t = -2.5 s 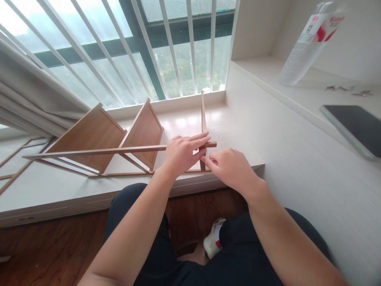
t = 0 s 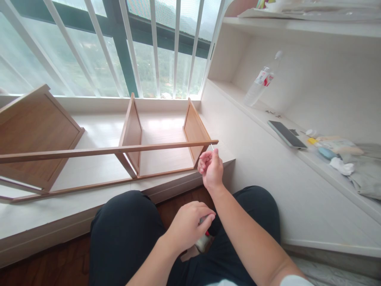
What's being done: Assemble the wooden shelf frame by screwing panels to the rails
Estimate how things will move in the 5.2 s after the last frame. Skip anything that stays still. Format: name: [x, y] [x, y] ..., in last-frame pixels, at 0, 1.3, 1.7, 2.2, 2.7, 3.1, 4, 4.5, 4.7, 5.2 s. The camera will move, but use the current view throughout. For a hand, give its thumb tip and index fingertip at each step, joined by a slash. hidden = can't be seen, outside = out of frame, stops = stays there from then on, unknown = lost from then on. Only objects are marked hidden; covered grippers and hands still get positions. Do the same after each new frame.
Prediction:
small metal screw: [202, 220] [206, 223] [207, 223] stops
left hand: [213, 215]/[217, 222] [214, 222]/[217, 227] [215, 223]/[218, 227] [215, 224]/[217, 227] [215, 224]/[217, 228] stops
right hand: [217, 148]/[203, 159] [212, 156]/[219, 166] [214, 155]/[220, 165] [213, 154]/[213, 163] [211, 156]/[214, 165] [212, 157]/[215, 165] [219, 154]/[223, 158] [215, 156]/[222, 160] [213, 154]/[216, 160] [211, 153]/[215, 160]

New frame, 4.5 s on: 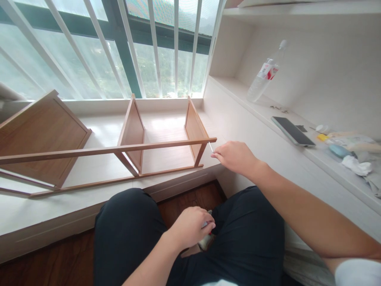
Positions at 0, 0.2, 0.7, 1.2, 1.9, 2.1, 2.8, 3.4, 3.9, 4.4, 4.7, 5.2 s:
right hand: [213, 155]/[221, 159] [211, 153]/[215, 159] [209, 152]/[214, 159] [210, 152]/[213, 160] [210, 152]/[215, 161] [210, 152]/[214, 162] [214, 148]/[213, 163] stops

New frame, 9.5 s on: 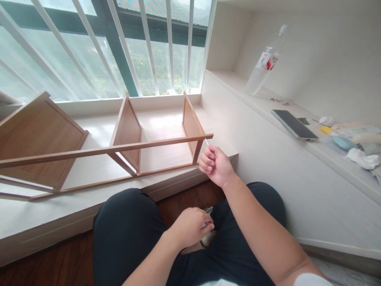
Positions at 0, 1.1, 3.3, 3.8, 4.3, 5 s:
silver hex key: [207, 143] [215, 155] [208, 152] stops
left hand: [213, 227]/[212, 230] [214, 223]/[212, 228] [191, 256]/[186, 252] [180, 226]/[178, 231] [98, 221]/[105, 219] [80, 218]/[98, 202]
right hand: [208, 145]/[215, 159] [210, 154]/[214, 162] [191, 214]/[196, 219] [185, 221]/[189, 223] [207, 174]/[207, 174] [254, 161]/[240, 164]

